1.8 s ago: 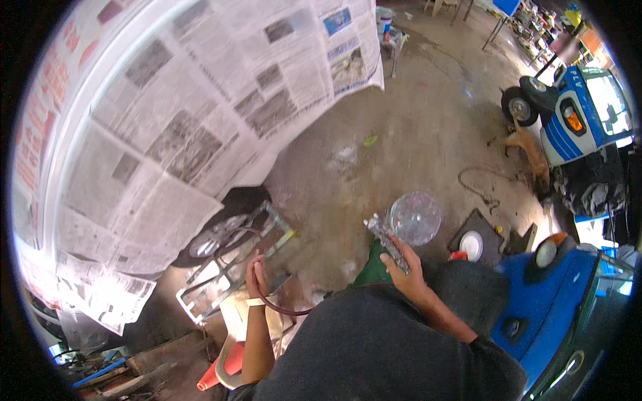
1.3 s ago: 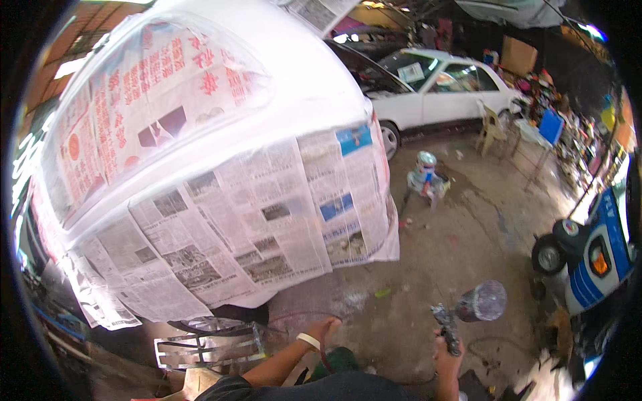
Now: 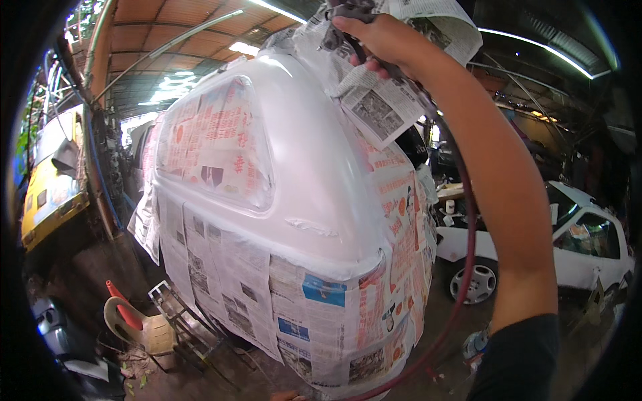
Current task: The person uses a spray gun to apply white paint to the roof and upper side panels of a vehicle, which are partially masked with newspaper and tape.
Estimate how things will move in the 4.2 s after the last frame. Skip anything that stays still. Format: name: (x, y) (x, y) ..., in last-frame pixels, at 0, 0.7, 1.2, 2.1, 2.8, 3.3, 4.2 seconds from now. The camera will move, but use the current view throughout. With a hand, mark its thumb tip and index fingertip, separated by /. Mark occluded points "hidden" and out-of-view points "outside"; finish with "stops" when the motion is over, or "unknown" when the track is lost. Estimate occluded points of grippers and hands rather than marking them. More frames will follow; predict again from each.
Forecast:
paint spray gun with cup: (346, 20) (290, 2) (249, 33) (271, 39) hidden hidden (439, 151)
red air hose: (464, 286) (352, 275) (362, 300) (402, 319) (433, 364) (431, 391) outside
left hand: (314, 398)/(317, 393) outside outside outside outside outside outside
right hand: (333, 23)/(348, 44) (272, 18)/(297, 32) (238, 25)/(247, 41) (263, 24)/(272, 39) (284, 27)/(301, 49) (329, 42)/(353, 65) (359, 84)/(373, 117)

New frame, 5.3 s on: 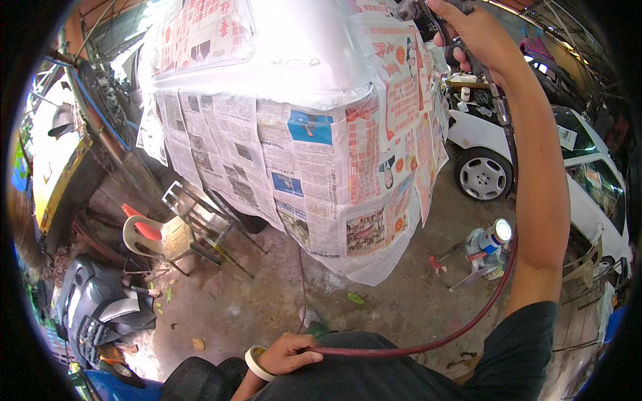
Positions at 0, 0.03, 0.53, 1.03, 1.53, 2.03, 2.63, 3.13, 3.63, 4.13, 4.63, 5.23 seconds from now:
paint spray gun with cup: (433, 12) (434, 14) (437, 43) (415, 96) (456, 173) (389, 136) (256, 109) (312, 100) (248, 57) (252, 35) outside outside
red air hose: (461, 331) (462, 330) (452, 350) (418, 352) (394, 350) (330, 353) (275, 333) (271, 343) (276, 345) (279, 344) (267, 353) (268, 347)
left hand: (320, 357)/(317, 356) (321, 357)/(317, 356) (328, 360)/(322, 356) (333, 359)/(328, 356) (329, 351)/(323, 349) (273, 331)/(274, 328) (234, 315)/(237, 313) (235, 313)/(239, 311) (236, 319)/(241, 315) (236, 318)/(241, 315) (213, 309)/(222, 309) (206, 306)/(215, 304)
right hand: outside/(435, 26) outside/(438, 29) (436, 58)/(440, 82) (404, 124)/(419, 125) (434, 210)/(432, 197) (358, 168)/(382, 167) (233, 139)/(263, 139) (291, 126)/(317, 133) (235, 84)/(263, 97) (235, 63)/(272, 59) (230, 25)/(268, 34) outside/(227, 7)

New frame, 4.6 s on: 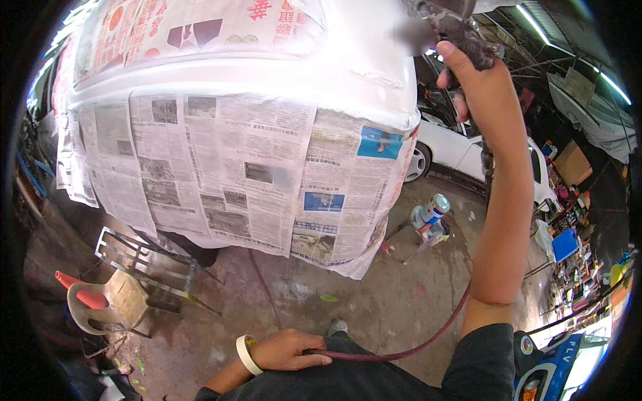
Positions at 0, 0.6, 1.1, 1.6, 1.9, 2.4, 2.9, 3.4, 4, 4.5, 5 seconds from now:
paint spray gun with cup: (456, 25) outside (442, 4) hidden hidden hidden outside outside outside outside outside
red air hose: (419, 348) (428, 339) (432, 318) (432, 298) (418, 273) (404, 256) (340, 174) (402, 210) (452, 232) (473, 176) (449, 136)
left hand: (327, 363)/(322, 357) (323, 364)/(319, 358) (314, 365)/(311, 358) (305, 360)/(300, 354) (296, 357)/(288, 352) (261, 362)/(255, 357) (243, 346)/(243, 348) (267, 362)/(265, 361) (310, 382)/(310, 370) (425, 317)/(413, 307) (469, 258)/(455, 255)
right hand: (438, 47)/(446, 71) outside/(413, 14) outside outside outside unknown

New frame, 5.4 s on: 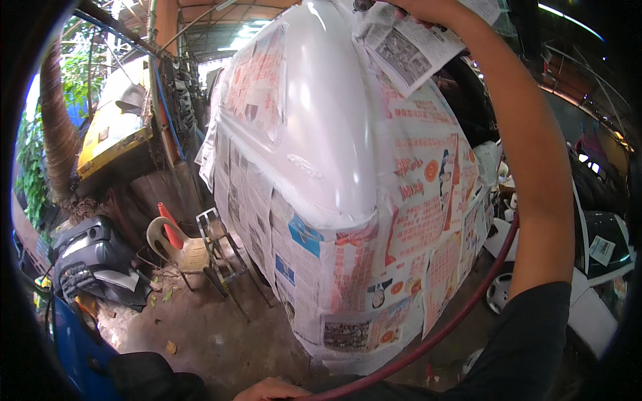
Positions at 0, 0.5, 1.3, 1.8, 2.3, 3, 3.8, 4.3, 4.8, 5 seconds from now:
paint spray gun with cup: (369, 4) (465, 60) outside outside (377, 35) (452, 175) (305, 340) (276, 326) (317, 264) (320, 216)
red air hose: (465, 311) (487, 368) (434, 269) (417, 250) (444, 387) outside (249, 342) (287, 383) outside outside
left hand: outside outside/(328, 400) (242, 382)/(270, 380) (248, 370)/(276, 367) (268, 393)/(290, 388) outside (293, 384)/(280, 339) (260, 346)/(256, 314) (291, 289)/(287, 250) (297, 240)/(292, 218)
right hand: outside/(391, 5) (469, 75)/(483, 94) outside outside (379, 34)/(421, 40) (445, 223)/(469, 206) (265, 375)/(294, 341) outside/(298, 379) outside outside

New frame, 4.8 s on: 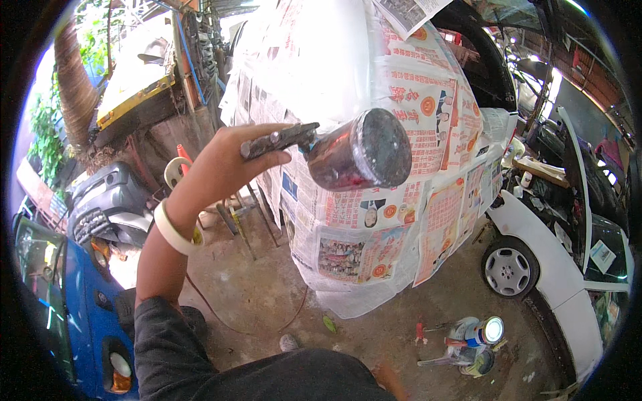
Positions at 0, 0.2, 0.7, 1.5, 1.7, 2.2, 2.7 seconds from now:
paint spray gun with cup: (311, 142) (319, 111) (310, 35) (236, 112) (253, 93) (240, 75) (251, 66)
red air hose: (226, 325) (220, 318) (220, 283) (236, 292) (233, 293) (233, 289) (232, 286)
left hand: (288, 158)/(290, 131) (298, 126)/(298, 114) (289, 23)/(275, 28) (234, 121)/(244, 135) (250, 106)/(253, 118) (236, 85)/(238, 93) (242, 73)/(254, 86)
right hand: (368, 376)/(372, 371) (372, 388)/(375, 387) (369, 386)/(369, 387) (364, 392)/(367, 388) (362, 392)/(365, 391) (370, 389)/(372, 391) (360, 392)/(362, 392)

